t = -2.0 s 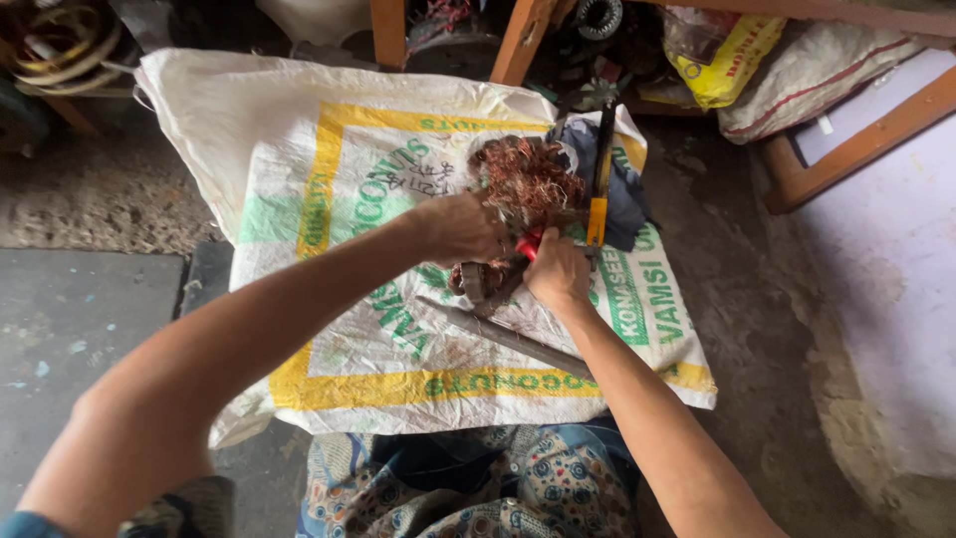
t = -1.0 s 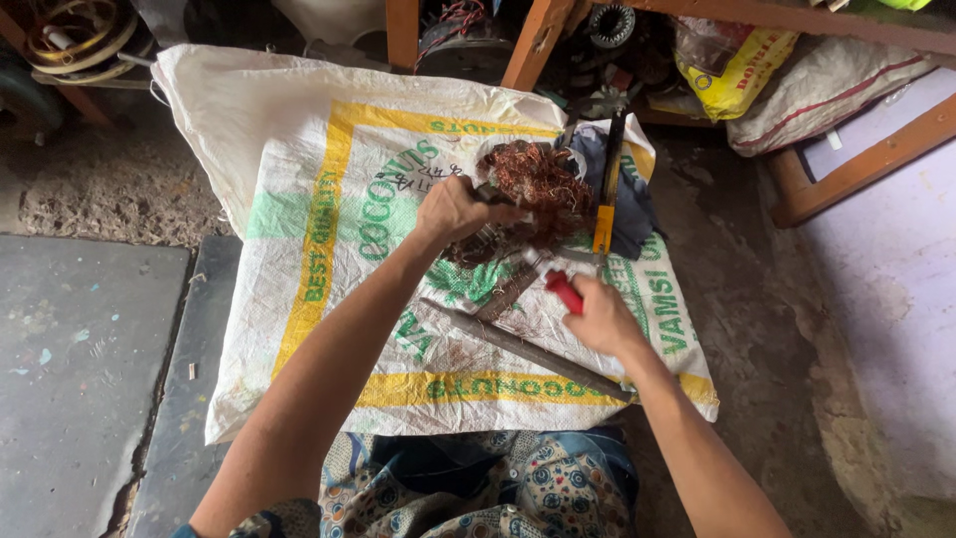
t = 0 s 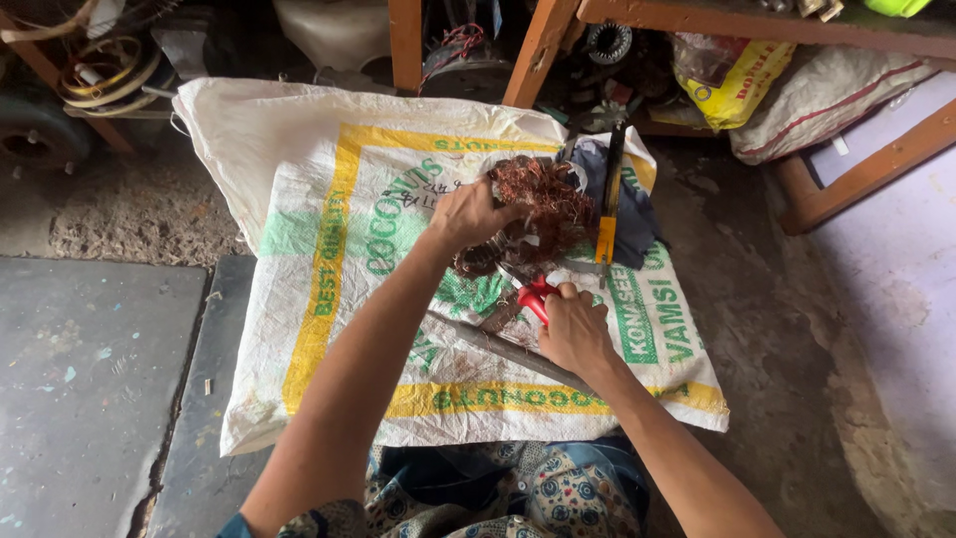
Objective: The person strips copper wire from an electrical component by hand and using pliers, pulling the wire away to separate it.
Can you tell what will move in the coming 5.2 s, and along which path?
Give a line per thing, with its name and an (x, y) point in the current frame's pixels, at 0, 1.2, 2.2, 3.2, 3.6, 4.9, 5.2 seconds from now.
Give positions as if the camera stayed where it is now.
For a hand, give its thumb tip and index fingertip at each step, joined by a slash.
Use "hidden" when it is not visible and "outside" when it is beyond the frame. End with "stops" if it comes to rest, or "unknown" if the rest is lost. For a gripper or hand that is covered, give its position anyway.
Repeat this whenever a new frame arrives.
ring-shaped motor stator with copper windings: (488, 242) (481, 243) (477, 233) (468, 246) (465, 245) (448, 244) (451, 247)
long metal file: (515, 353) (515, 353) (515, 353) (515, 353) (514, 350) (602, 287) (599, 293)
left hand: (525, 204)/(481, 191) (500, 208)/(484, 216) (491, 182)/(462, 189) (467, 201)/(464, 203) (466, 196)/(460, 207) (462, 214)/(440, 224) (467, 214)/(449, 220)
right hand: (552, 329)/(554, 317) (571, 337)/(565, 329) (504, 318)/(516, 312) (543, 336)/(528, 314) (516, 370)/(526, 341) (594, 296)/(592, 287) (581, 296)/(583, 291)

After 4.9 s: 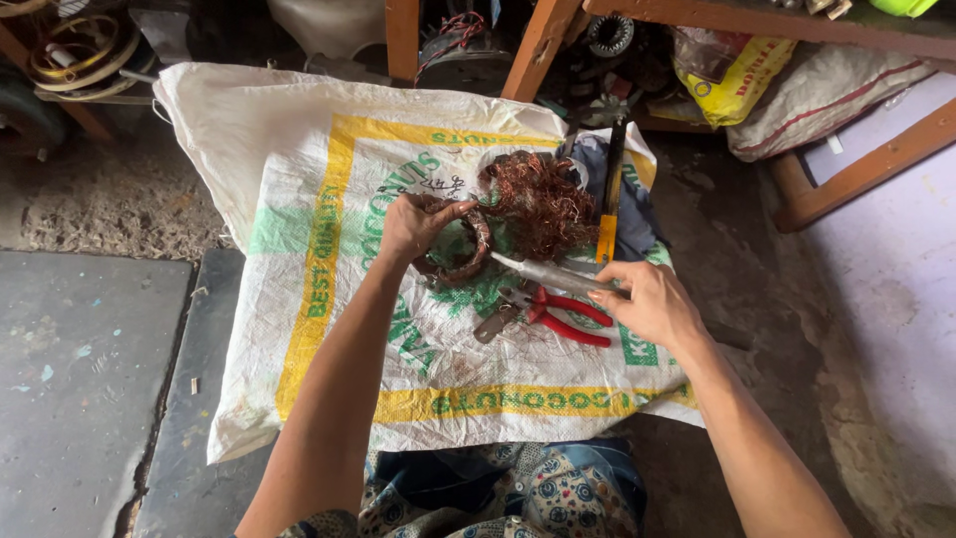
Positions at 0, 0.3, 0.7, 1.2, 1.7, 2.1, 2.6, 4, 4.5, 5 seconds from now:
ring-shaped motor stator with copper windings: (451, 242) (454, 245) (453, 242) (460, 245) (470, 260) (486, 254) (457, 233) (488, 243) stops
red-handled pliers: (553, 311) (553, 311) (553, 311) (553, 311) (553, 311) (553, 311) (553, 311) (544, 305) (534, 293) (517, 283)
long metal file: (612, 293) (608, 297) (594, 303) (590, 313) (569, 318) (548, 320) (583, 299) (605, 305) stops
left hand: (467, 212)/(444, 220) (472, 212)/(453, 217) (483, 217)/(466, 211) (475, 209)/(468, 212) (494, 229)/(468, 224) (502, 226)/(455, 220) (485, 208)/(439, 209) (531, 235)/(488, 222) stops
right hand: (601, 299)/(599, 290) (587, 299)/(589, 293) (576, 306)/(595, 312) (560, 310)/(578, 321) (567, 325)/(579, 329) (557, 334)/(562, 342) (585, 308)/(603, 315) (574, 336)/(569, 316) (563, 327)/(561, 312) (553, 306)/(556, 301)

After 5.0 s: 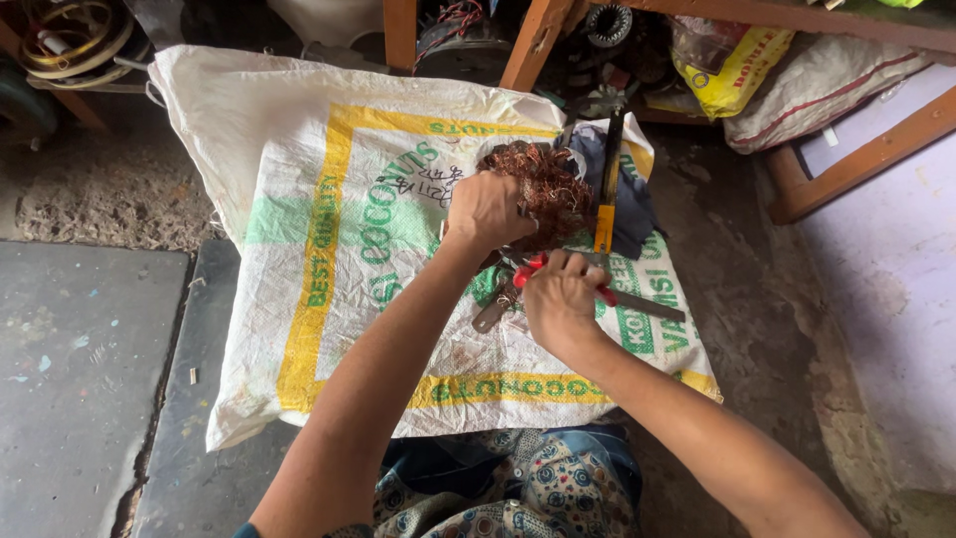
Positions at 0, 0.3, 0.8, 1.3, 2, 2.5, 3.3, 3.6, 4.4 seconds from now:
ring-shaped motor stator with copper windings: (493, 239) (492, 239) (489, 240) (483, 239) (481, 245) (469, 242) (474, 244) stops
red-handled pliers: (535, 272) (526, 273) (546, 288) (548, 291) (543, 266) (535, 289) (548, 300) (548, 281) (546, 280)
left hand: (532, 225)/(497, 216) (531, 230)/(493, 220) (529, 224)/(488, 213) (523, 225)/(482, 212) (524, 237)/(484, 220) (511, 229)/(488, 215) (502, 226)/(491, 215) (513, 230)/(493, 214) (515, 230)/(495, 215)
right hand: (556, 299)/(558, 294) (557, 293)/(556, 290) (573, 322)/(559, 310) (560, 312)/(531, 302) (545, 266)/(537, 285) (547, 310)/(536, 309) (565, 323)/(537, 313) (567, 299)/(540, 298) (558, 283)/(538, 294)

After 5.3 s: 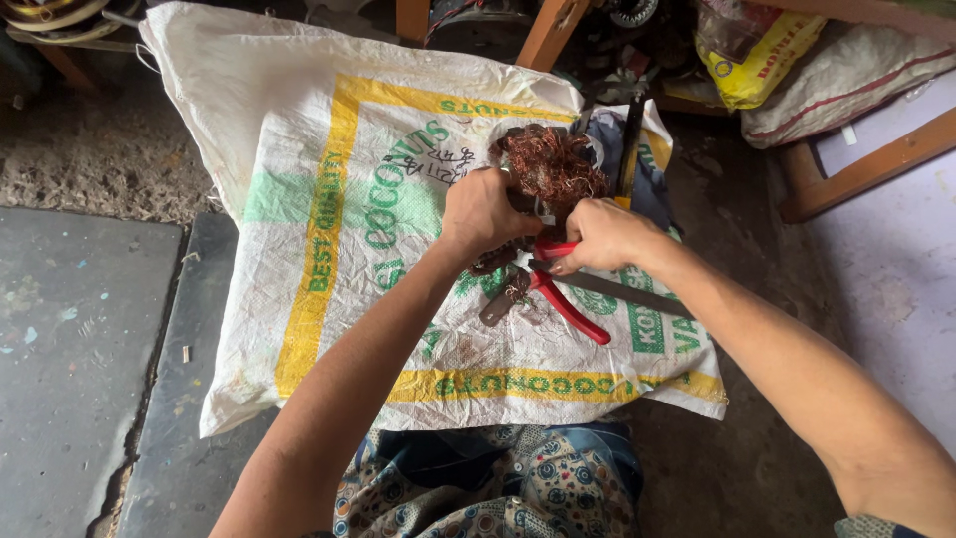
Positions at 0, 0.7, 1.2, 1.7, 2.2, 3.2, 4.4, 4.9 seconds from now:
ring-shaped motor stator with copper windings: (494, 239) (477, 237) (472, 230) stops
left hand: (537, 224)/(518, 203) (502, 208)/(499, 191) (481, 192)/(478, 190) (485, 196)/(479, 189) (491, 199)/(488, 190) stops
right hand: (555, 277)/(582, 262) (562, 254)/(567, 245) (558, 277)/(550, 272) (573, 283)/(566, 268) (576, 256)/(564, 243) (575, 254)/(562, 239) (565, 277)/(560, 264) (567, 274)/(558, 262)

